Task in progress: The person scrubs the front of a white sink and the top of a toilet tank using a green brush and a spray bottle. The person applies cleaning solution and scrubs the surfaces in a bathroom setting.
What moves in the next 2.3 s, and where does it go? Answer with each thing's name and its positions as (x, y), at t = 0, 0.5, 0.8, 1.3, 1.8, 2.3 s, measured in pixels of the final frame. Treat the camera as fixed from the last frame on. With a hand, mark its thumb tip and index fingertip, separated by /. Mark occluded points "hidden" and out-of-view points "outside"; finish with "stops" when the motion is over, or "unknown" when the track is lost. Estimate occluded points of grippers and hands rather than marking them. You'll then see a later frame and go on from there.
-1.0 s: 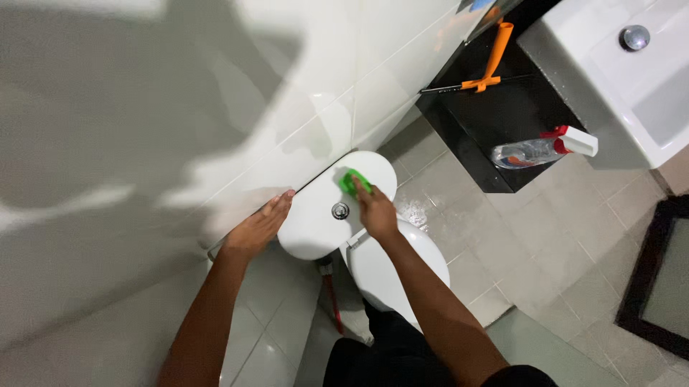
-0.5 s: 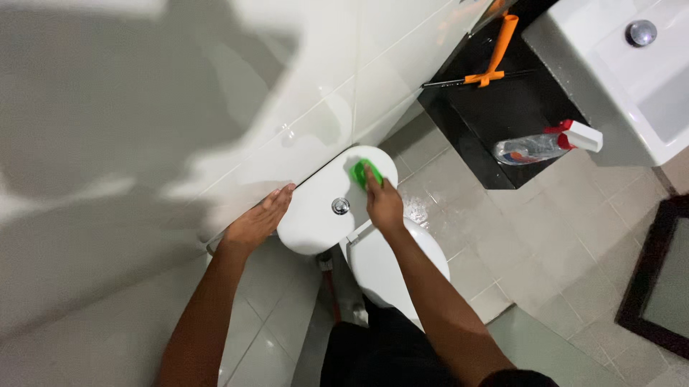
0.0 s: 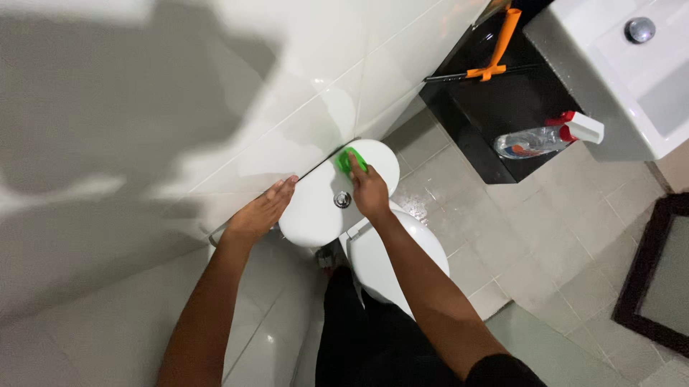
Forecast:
green scrub brush: (352, 161) (313, 191) (313, 185) (296, 210) (297, 222) (307, 225)
left hand: (276, 211)/(293, 189) (279, 208)/(293, 190) (279, 212)/(292, 193) (263, 229)/(273, 207) stops
right hand: (354, 175)/(350, 154) (314, 204)/(304, 188) (311, 201)/(304, 176) (294, 224)/(282, 203) (295, 238)/(285, 220) (305, 244)/(295, 220)

